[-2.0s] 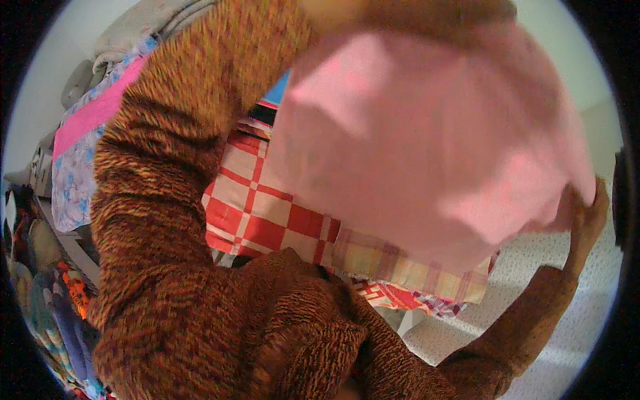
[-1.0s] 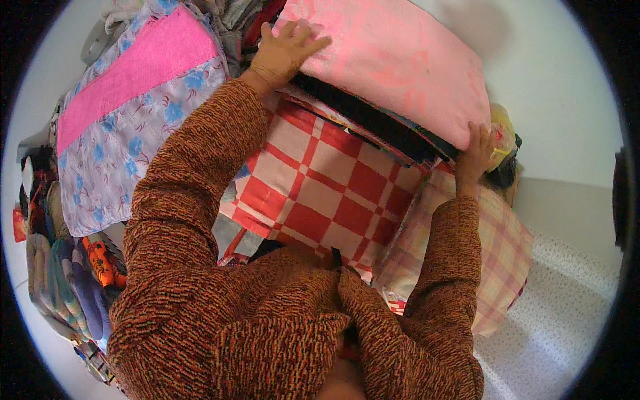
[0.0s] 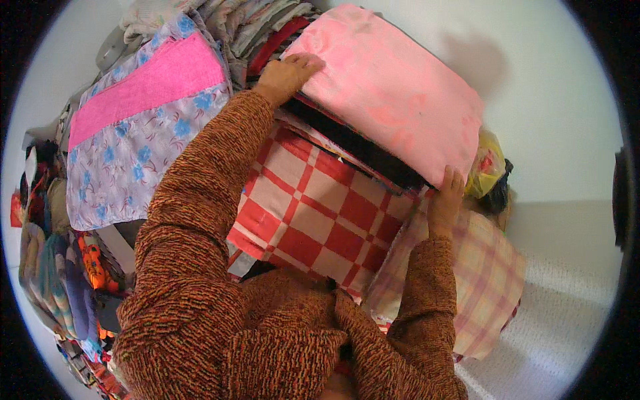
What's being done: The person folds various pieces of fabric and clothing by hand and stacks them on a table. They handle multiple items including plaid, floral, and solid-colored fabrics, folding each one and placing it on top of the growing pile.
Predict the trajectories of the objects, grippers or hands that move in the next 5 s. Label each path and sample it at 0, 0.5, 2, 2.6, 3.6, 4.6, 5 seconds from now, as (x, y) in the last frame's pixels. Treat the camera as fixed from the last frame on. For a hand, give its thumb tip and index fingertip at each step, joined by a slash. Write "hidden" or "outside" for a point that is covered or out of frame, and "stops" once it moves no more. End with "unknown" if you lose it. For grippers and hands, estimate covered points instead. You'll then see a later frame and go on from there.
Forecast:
pink folded cloth: (388, 92) (390, 99) (388, 105) stops
yellow and pink plaid cloth with floral layer: (468, 275) (468, 275) (468, 275) (468, 275) (463, 295) (466, 284) (452, 277)
left hand: (301, 72)/(321, 63) (360, 60)/(371, 46) (315, 67)/(311, 51) (372, 251)/(369, 241) (425, 263)/(421, 262) (428, 251)/(428, 252) (414, 258)/(414, 261)
right hand: (442, 185)/(449, 167) (436, 193)/(449, 169) (412, 134)/(414, 133) (339, 368)/(343, 373) (404, 334)/(396, 324) (473, 333)/(470, 322) (463, 336)/(477, 337)

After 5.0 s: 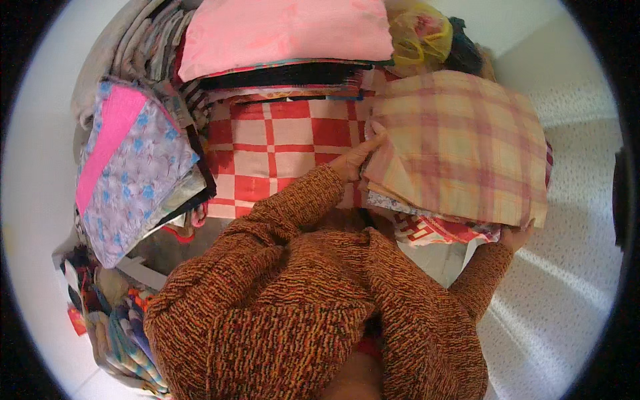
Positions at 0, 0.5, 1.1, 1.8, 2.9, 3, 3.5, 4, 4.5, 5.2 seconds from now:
yellow and pink plaid cloth with floral layer: (458, 148) (463, 140) (489, 136) outside (297, 31) (299, 33) (290, 20) stops
green cloth with pink polka-dot layer: (411, 198) (411, 198) (411, 198) (411, 198) (411, 198) (411, 198) (411, 198) (469, 153) stops
left hand: (385, 138)/(393, 144) (391, 139)/(395, 141) (372, 56)/(385, 52) (186, 16)/(186, 8) (216, 44)/(203, 26) (250, 52)/(242, 24) (269, 65)/(259, 36) (378, 168)/(375, 164) (382, 165)/(386, 162) (400, 154)/(402, 141)
right hand: (511, 215)/(529, 210) (553, 190)/(545, 177) unknown

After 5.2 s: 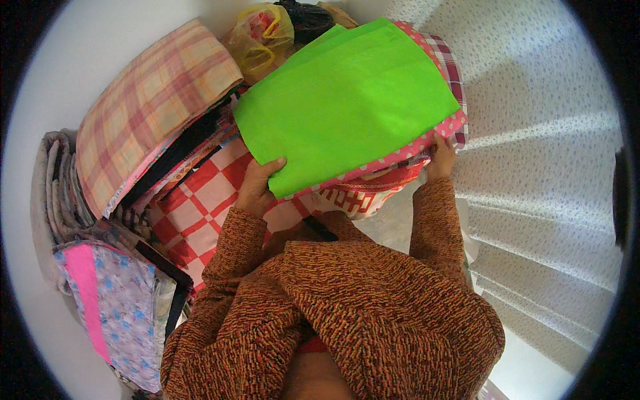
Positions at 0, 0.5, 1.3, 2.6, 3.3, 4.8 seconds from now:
green cloth with pink polka-dot layer: (348, 108) (353, 97) outside (151, 107) (146, 105) (146, 105)
maroon and white plaid cloth: (450, 80) (450, 80) (450, 80) (450, 80) (377, 110) (379, 93)
left hand: (287, 157)/(286, 143) (289, 144)/(289, 125) unknown
right hand: (440, 137)/(444, 131) (458, 101)/(456, 92) unknown

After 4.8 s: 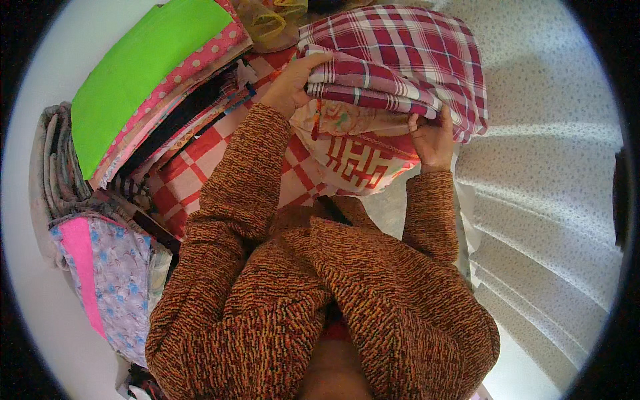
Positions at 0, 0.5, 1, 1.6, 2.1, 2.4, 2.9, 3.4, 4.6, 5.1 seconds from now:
maroon and white plaid cloth: (395, 65) (404, 75) (393, 73) outside (110, 111) (107, 112) (133, 89) (95, 145) stops
left hand: (329, 53)/(339, 56) (314, 72)/(315, 73) (333, 85)/(327, 85) outside (84, 136)/(80, 138) (86, 133)/(75, 132) (84, 134)/(76, 131) (181, 198)/(177, 191) (269, 275)/(267, 270) (249, 268)/(244, 263)
right hand: (447, 107)/(435, 99) (477, 144)/(462, 127) (490, 116)/(490, 111) unknown

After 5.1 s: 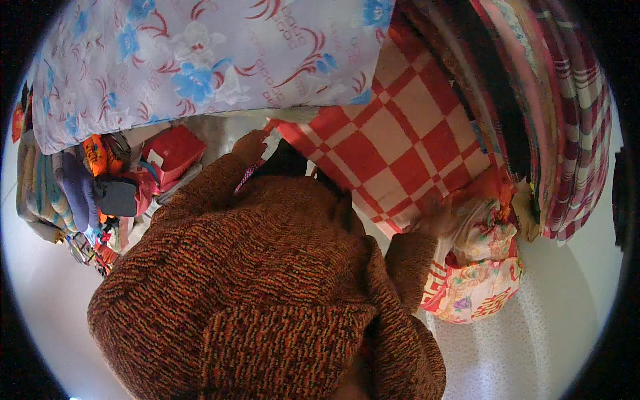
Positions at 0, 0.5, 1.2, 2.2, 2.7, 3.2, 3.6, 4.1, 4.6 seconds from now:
blue floral cloth with pink stripe: (205, 60) (205, 60) outside outside outside outside outside outside hidden
left hand: (264, 147)/(266, 136) (271, 147)/(272, 139) (177, 122)/(185, 104) (99, 115)/(109, 97) (58, 99)/(55, 99) (33, 122)/(53, 93) (28, 108)/(52, 76) unknown
right hand: (446, 201)/(440, 192) (428, 169)/(424, 147) (378, 60)/(378, 46) (381, 40)/(377, 17) outside outside outside outside outside

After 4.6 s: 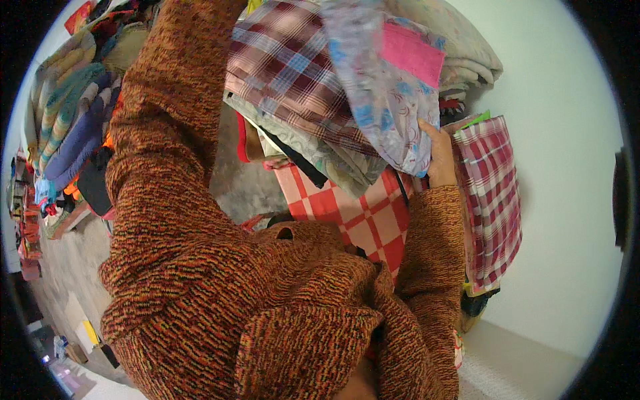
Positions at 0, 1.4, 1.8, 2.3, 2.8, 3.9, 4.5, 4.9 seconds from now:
blue floral cloth with pink stripe: (385, 80) (580, 198) (498, 190) (497, 197) (498, 192) (491, 189) stops
brown, pink and blue plaid cloth: (290, 75) (290, 75) (290, 75) (290, 75) (290, 75) (290, 75) (321, 109) (322, 93)
left hand: outside (542, 29)/(536, 25) (478, 125)/(477, 113) (484, 118)/(488, 113) (457, 124)/(459, 119) (292, 136)/(289, 132) (314, 169)/(316, 167) (331, 176)/(336, 172)
right hand: (421, 122)/(416, 117) (587, 249)/(590, 229) (513, 256)/(524, 258) (504, 261)/(511, 255) (491, 261)/(498, 259) (383, 212)/(383, 203) (396, 160)/(388, 160) (410, 142)/(405, 135)

